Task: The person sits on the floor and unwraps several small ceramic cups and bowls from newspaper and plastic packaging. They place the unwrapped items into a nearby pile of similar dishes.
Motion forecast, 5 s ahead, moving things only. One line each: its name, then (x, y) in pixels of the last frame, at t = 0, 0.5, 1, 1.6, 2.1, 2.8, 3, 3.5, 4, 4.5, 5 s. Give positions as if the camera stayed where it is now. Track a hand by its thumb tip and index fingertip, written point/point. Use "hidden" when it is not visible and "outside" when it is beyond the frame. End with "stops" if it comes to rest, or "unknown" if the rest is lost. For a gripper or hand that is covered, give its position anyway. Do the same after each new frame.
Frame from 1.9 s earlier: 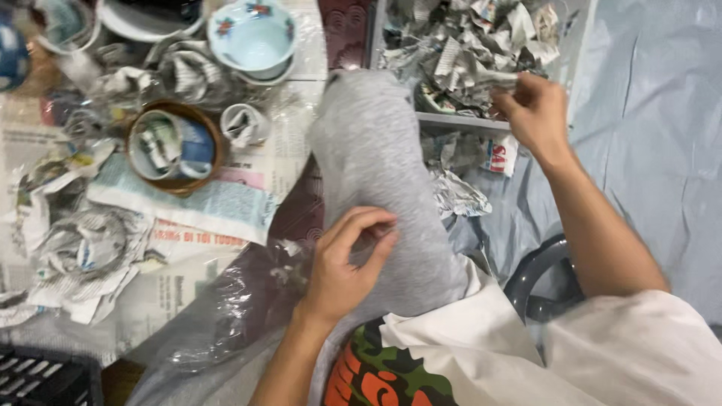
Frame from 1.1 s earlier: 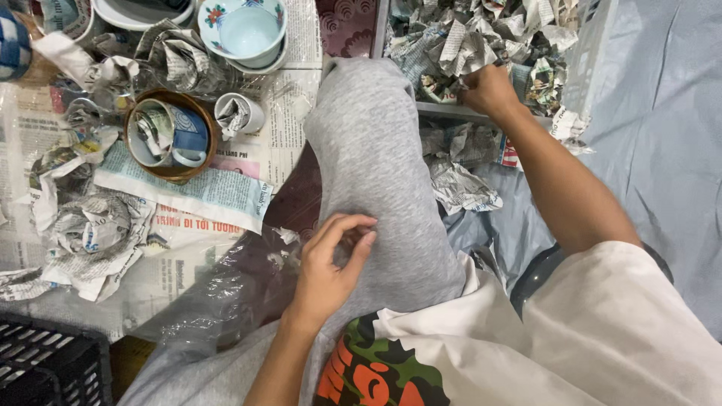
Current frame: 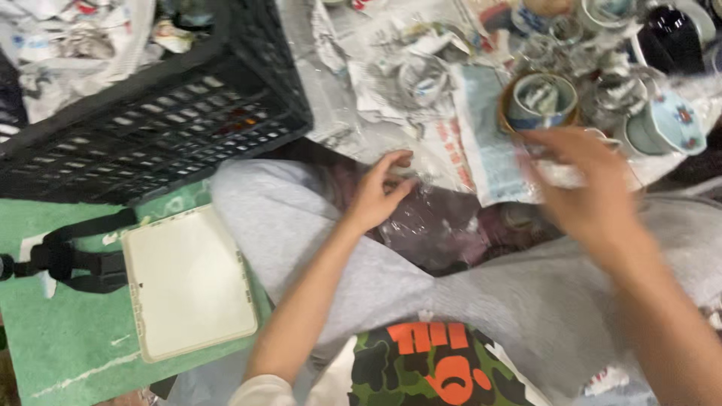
newspaper wrapper with blue lettering: (424, 79) (429, 87) (368, 179) (363, 178) (363, 173) (367, 172) (365, 173) (370, 179) (374, 177) (383, 178) (383, 177)
left hand: (415, 183)/(412, 153) (396, 169)/(395, 152) (371, 204)/(376, 153) (377, 213)/(368, 151) (375, 204)/(359, 143) (368, 203)/(356, 142) (374, 203)/(357, 142) (385, 211)/(369, 149) stops
right hand: (532, 169)/(540, 139) (417, 124)/(424, 104) (387, 207)/(373, 191) (376, 190)/(376, 174) (383, 179)/(382, 168) (418, 155)/(421, 153) (408, 155)/(414, 142) (381, 189)/(383, 177) (407, 163)/(406, 167) (415, 142)/(413, 141) (406, 155)/(401, 129)

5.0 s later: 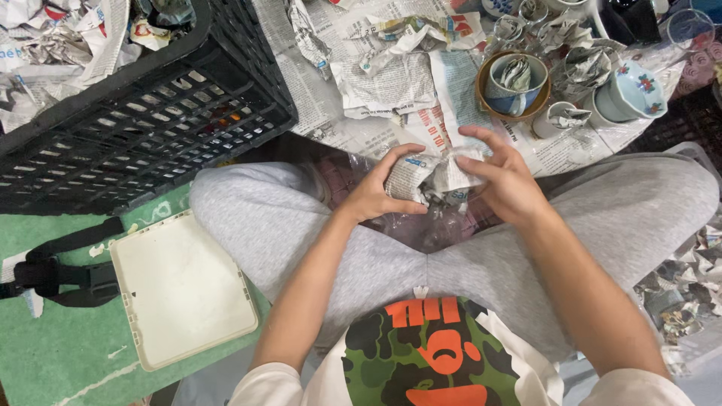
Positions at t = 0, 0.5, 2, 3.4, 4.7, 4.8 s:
newspaper wrapper with blue lettering: (431, 177) (433, 171) (409, 197) (408, 199) (421, 146) (418, 149)
left hand: (421, 214)/(422, 149) (417, 200)/(417, 148) (372, 147)/(414, 157) (384, 151)/(415, 163) (391, 169)/(409, 152) (399, 183)/(408, 151)
right hand: (461, 159)/(459, 129) (497, 132)/(480, 129) (421, 233)/(414, 202) (407, 273)/(404, 209) (422, 184)/(433, 156) (422, 185)/(432, 157)

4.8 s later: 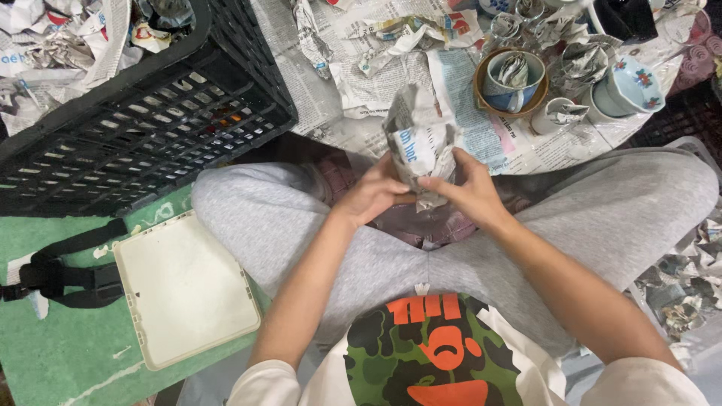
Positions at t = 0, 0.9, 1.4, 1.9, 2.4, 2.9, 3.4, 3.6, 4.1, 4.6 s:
small white and blue ceramic cup: hidden hidden hidden hidden hidden (409, 183) (421, 175) (424, 169) (431, 152) (438, 135)
newspaper wrapper with blue lettering: (420, 147) (392, 135) (405, 145) (415, 157) (415, 170) (400, 161) (405, 167) (417, 184) (439, 173) (369, 139)
left hand: (401, 181)/(410, 149) (378, 147)/(396, 137) (404, 166)/(401, 146) (383, 171)/(406, 153) (397, 176)/(413, 164) (357, 149)/(404, 148) (369, 146)/(406, 149) (387, 150)/(416, 159) (407, 184)/(408, 151) (362, 145)/(354, 131)
right hand: (424, 183)/(434, 155) (413, 196)/(430, 145) (426, 183)/(433, 162) (474, 157)/(463, 147) (432, 210)/(435, 159) (428, 207)/(427, 169) (434, 203)/(433, 176) (445, 203)/(440, 182) (456, 185)/(457, 163) (444, 171)/(441, 151)

